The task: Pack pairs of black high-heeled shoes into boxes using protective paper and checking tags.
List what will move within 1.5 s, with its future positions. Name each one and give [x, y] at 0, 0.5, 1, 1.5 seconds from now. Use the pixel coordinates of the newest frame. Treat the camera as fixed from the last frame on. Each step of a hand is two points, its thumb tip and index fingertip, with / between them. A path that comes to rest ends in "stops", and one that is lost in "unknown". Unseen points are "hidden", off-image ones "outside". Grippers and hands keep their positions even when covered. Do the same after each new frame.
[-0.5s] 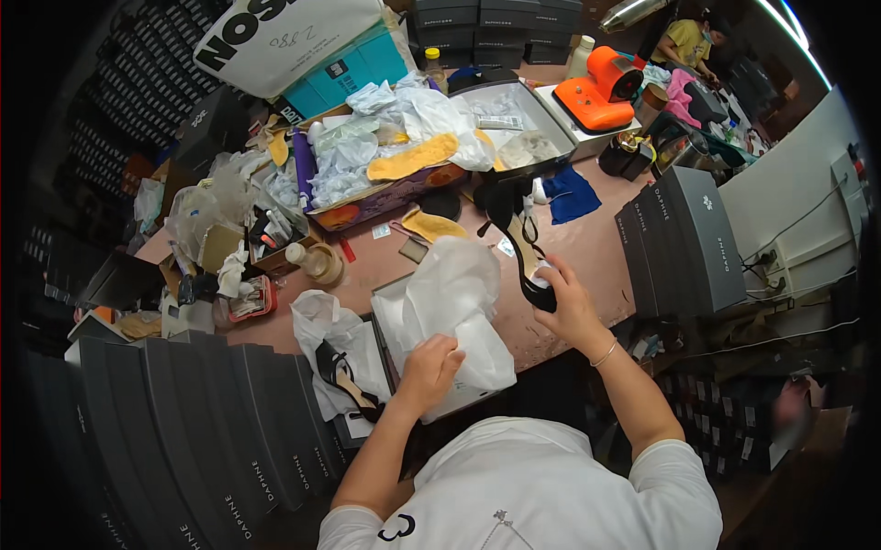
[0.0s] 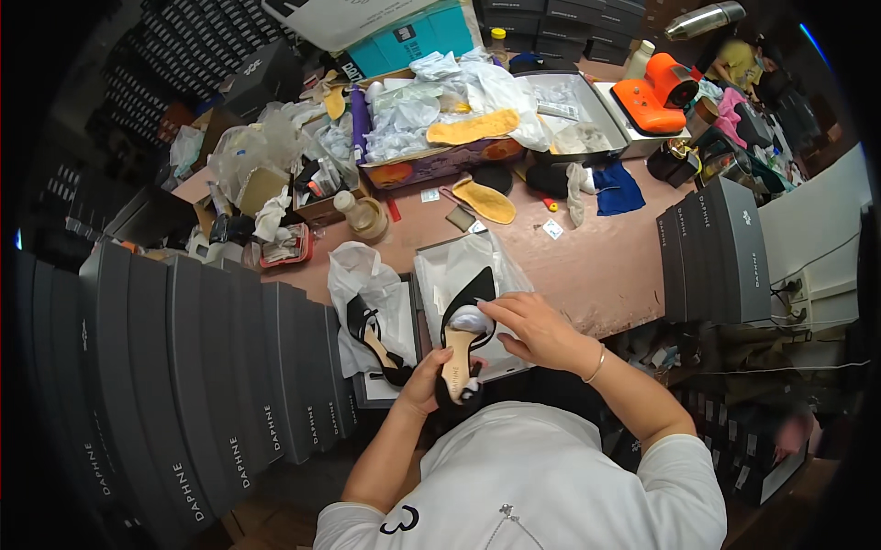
black high-heeled shoe: [464, 337] [436, 354] [448, 356] [434, 358]
left hand: [454, 354]/[475, 341] [463, 384]/[447, 352] [459, 384]/[442, 354] [449, 381]/[428, 358]
right hand: [502, 337]/[478, 309] [446, 369]/[436, 312] [454, 369]/[440, 323] [448, 346]/[447, 337]

